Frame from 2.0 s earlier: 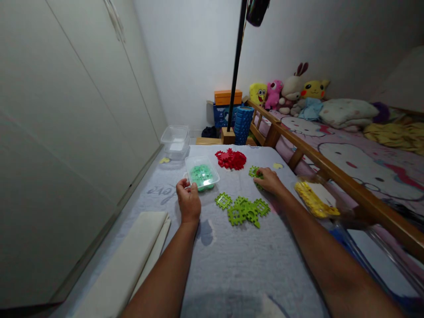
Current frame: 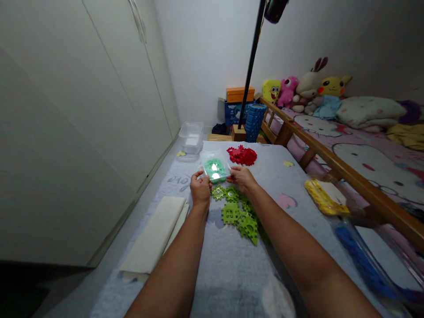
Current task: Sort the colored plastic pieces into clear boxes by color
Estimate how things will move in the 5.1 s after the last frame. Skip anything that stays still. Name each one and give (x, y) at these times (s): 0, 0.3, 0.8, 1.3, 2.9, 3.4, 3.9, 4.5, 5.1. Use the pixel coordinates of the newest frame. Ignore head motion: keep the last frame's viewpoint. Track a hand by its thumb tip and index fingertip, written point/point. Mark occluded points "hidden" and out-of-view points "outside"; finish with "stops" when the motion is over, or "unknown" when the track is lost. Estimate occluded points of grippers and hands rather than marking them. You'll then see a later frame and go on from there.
clear box of mint green pieces: (215, 168) (224, 165) (267, 175) (270, 177) hidden hidden (300, 165) (303, 165) (303, 165)
left hand: (208, 176)/(203, 173) (221, 177)/(213, 171) (217, 177)/(213, 172) (214, 177)/(209, 173) stops
right hand: (225, 171)/(230, 169) (237, 172)/(240, 169) (283, 180)/(286, 180) (265, 187)/(265, 184) unknown

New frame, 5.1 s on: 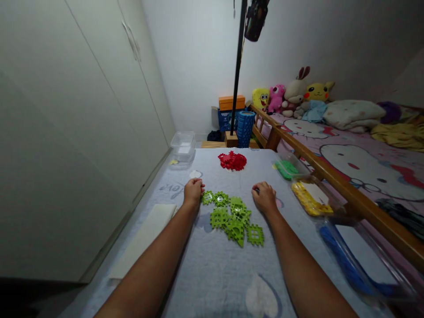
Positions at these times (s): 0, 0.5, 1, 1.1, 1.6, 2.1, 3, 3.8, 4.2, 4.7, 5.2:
clear plastic box: (183, 141) (183, 141) (182, 140) (183, 140) (183, 140) (193, 174) (201, 174) (200, 192) (201, 190) (202, 192) (204, 194)
clear plastic lid: (183, 139) (183, 139) (182, 138) (183, 137) (183, 138) (193, 171) (201, 172) (201, 188) (201, 187) (202, 189) (204, 190)
left hand: (202, 182)/(201, 181) (191, 161)/(187, 157) (193, 149)/(188, 142) (195, 148)/(189, 142) (189, 150)/(186, 147) (199, 186)/(196, 180) (208, 200)/(206, 186) (211, 216)/(201, 198) (211, 209)/(181, 191) (206, 209)/(181, 193) (206, 211)/(183, 192)
right hand: (254, 190)/(253, 190) (255, 190)/(253, 190) (255, 190)/(253, 190) (255, 190)/(253, 190) (255, 190)/(253, 190) (254, 190)/(253, 190) (225, 208)/(221, 196) (223, 183)/(222, 183) (215, 174)/(216, 174) (219, 175)/(218, 173) (222, 174)/(222, 169)

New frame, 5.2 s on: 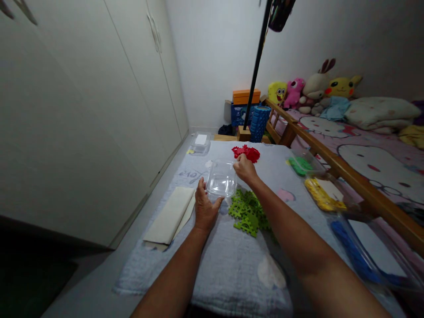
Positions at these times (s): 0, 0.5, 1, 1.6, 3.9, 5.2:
clear plastic lid: (221, 178) (221, 178) (219, 172) (195, 169) (195, 173) (195, 173)
lime green square frame piece: hidden hidden hidden hidden (259, 206) (225, 191)
left hand: (222, 197)/(203, 178) (221, 197)/(206, 180) (222, 191)/(207, 179) (198, 177)/(200, 179) (208, 188)/(206, 187) (209, 189)/(208, 186)
right hand: (238, 165)/(237, 160) (236, 165)/(232, 160) (226, 175)/(230, 161) (237, 187)/(237, 171) (255, 208)/(256, 205) (231, 187)/(230, 187)

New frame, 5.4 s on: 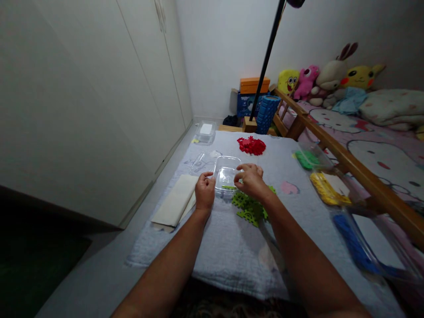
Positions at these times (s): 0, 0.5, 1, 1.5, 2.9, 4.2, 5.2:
lime green plastic piece: hidden hidden (244, 199) (237, 180) (230, 187) hidden hidden
lime green square piece: hidden hidden hidden hidden (253, 193) (226, 186) (226, 186)
lime green triangle piece: hidden (250, 217) (250, 217) (250, 217) (250, 217) (246, 215) (229, 172)
right hand: (237, 183)/(234, 185) (249, 185)/(249, 186) (242, 203)/(244, 195) (238, 183)/(239, 175) (260, 189)/(260, 190) (249, 214)/(251, 212) (232, 175)/(232, 171)

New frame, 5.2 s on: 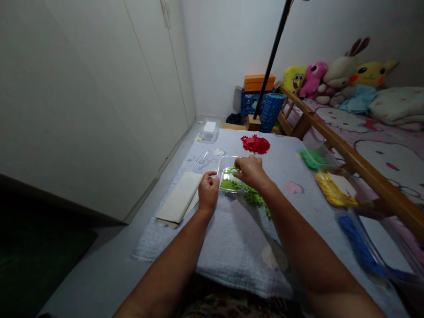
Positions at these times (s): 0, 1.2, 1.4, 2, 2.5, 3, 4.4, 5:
small lime green piece: hidden (251, 183) (251, 183) (239, 166) (232, 174) (237, 179) hidden hidden
right hand: (235, 173)/(236, 169) (251, 185)/(248, 175) (253, 185)/(250, 178) (246, 166)/(245, 166) (236, 168)/(234, 170) (245, 172)/(242, 170) (242, 172)/(236, 167) (266, 187)/(260, 184)

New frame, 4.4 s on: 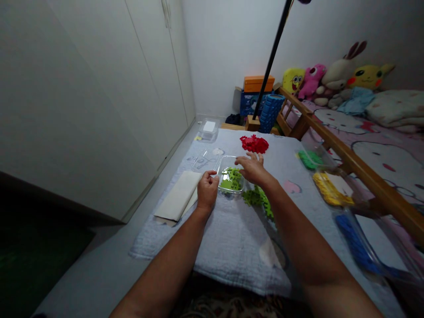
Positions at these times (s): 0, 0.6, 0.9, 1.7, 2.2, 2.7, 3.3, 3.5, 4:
lime green plastic piece: hidden (260, 187) (260, 188) (228, 167) (231, 173) hidden hidden hidden hidden
solid lime green square piece: hidden hidden hidden hidden hidden (249, 179) (240, 166) (229, 172) (230, 175)
right hand: (241, 171)/(234, 166) (265, 187)/(258, 184) (266, 185)/(260, 185) (231, 162)/(228, 165) (246, 162)/(245, 164) (247, 172)/(244, 169) (247, 165)/(245, 161) (234, 169)/(231, 167) (265, 175)/(263, 170)

